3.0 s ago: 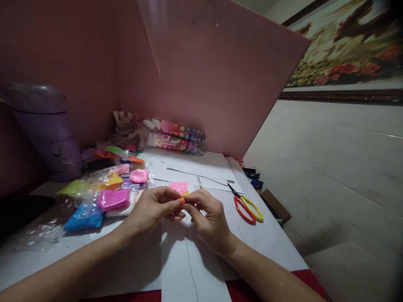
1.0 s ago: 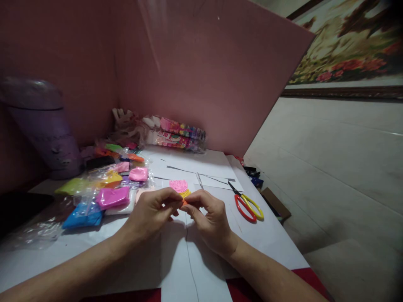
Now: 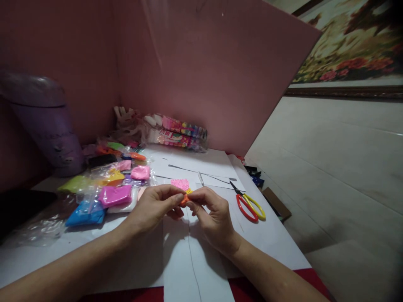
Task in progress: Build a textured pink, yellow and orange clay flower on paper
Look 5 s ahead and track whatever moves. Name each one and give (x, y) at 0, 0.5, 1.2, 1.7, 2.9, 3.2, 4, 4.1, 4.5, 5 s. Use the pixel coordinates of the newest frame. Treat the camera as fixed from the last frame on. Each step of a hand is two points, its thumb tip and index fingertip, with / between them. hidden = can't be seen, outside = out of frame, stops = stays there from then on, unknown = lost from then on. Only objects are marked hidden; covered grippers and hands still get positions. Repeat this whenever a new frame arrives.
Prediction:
right hand: (190, 202)/(187, 202) (189, 205)/(184, 205) (186, 207)/(183, 199) (187, 204)/(187, 201) (188, 204)/(182, 203) (188, 203)/(186, 202) (191, 202)/(185, 199) (192, 199)/(187, 195) (192, 207)/(179, 199) (190, 202)/(186, 197)

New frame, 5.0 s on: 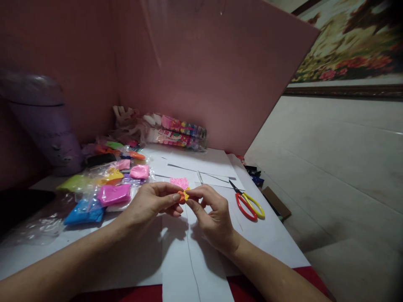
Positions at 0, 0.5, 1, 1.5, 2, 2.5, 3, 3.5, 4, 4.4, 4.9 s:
left hand: (187, 195)/(184, 192) (189, 197)/(186, 197) (187, 196)/(184, 197) (189, 199)/(186, 199) (190, 199)/(188, 201) (190, 198)/(187, 197) (190, 198)/(185, 202) (187, 194)/(184, 197) (190, 197)/(185, 200) (190, 197)/(187, 199) (190, 195)/(189, 192)
right hand: (189, 200)/(184, 195) (188, 201)/(185, 199) (187, 204)/(184, 196) (187, 202)/(187, 203) (192, 198)/(191, 200) (190, 198)/(188, 198) (184, 206)/(184, 204) (186, 204)/(184, 197) (190, 202)/(184, 201) (188, 202)/(184, 200) (189, 199)/(187, 199)

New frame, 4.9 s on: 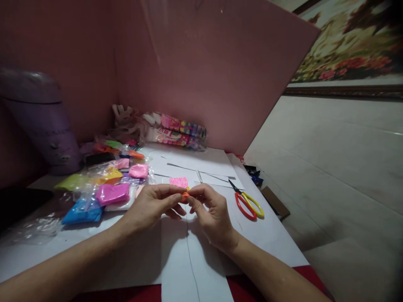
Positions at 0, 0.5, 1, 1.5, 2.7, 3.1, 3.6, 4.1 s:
left hand: (190, 195)/(189, 191) (189, 197)/(185, 197) (189, 196)/(187, 195) (188, 190)/(187, 192) (186, 194)/(183, 193) (189, 198)/(184, 200) (189, 199)/(187, 198) (187, 193)/(184, 195)

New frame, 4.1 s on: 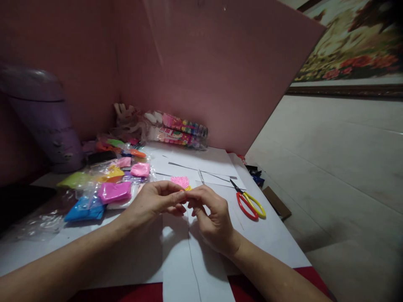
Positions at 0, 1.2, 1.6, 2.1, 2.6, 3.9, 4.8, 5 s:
left hand: (189, 193)/(186, 194) (195, 200)/(189, 200) (190, 197)/(187, 193) (192, 197)/(187, 197) (190, 195)/(188, 197) (192, 197)/(189, 199) (189, 192)/(188, 194) (190, 196)/(186, 196)
right hand: (193, 202)/(182, 196) (190, 199)/(187, 203) (190, 198)/(188, 200) (191, 199)/(186, 202) (187, 201)/(187, 201) (187, 203)/(185, 200) (190, 198)/(188, 198) (191, 197)/(191, 192)

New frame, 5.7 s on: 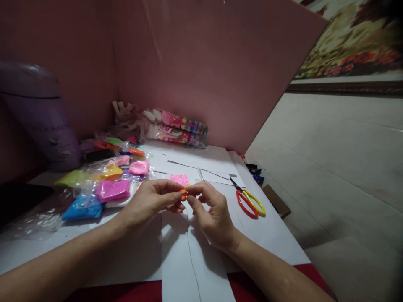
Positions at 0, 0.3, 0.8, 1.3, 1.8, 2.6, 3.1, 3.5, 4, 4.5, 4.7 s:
small orange clay piece: (183, 195) (184, 194) (184, 196) (184, 198) (186, 194) (182, 194) (185, 196) (185, 195) (176, 189) (173, 193) (172, 192)
left hand: (188, 194)/(185, 192) (188, 196)/(184, 192) (190, 196)/(185, 195) (189, 197)/(185, 197) (189, 194)/(185, 195) (191, 197)/(187, 195) (189, 195)/(186, 195) (189, 193)/(187, 194) (186, 189)/(184, 187) (187, 193)/(181, 192) (178, 176)/(184, 190)
right hand: (189, 197)/(184, 194) (187, 198)/(184, 195) (187, 198)/(184, 196) (186, 202)/(184, 201) (191, 197)/(188, 197) (191, 200)/(183, 197) (189, 199)/(184, 200) (191, 198)/(184, 200) (191, 195)/(185, 195) (194, 192)/(188, 190) (194, 190)/(188, 189)

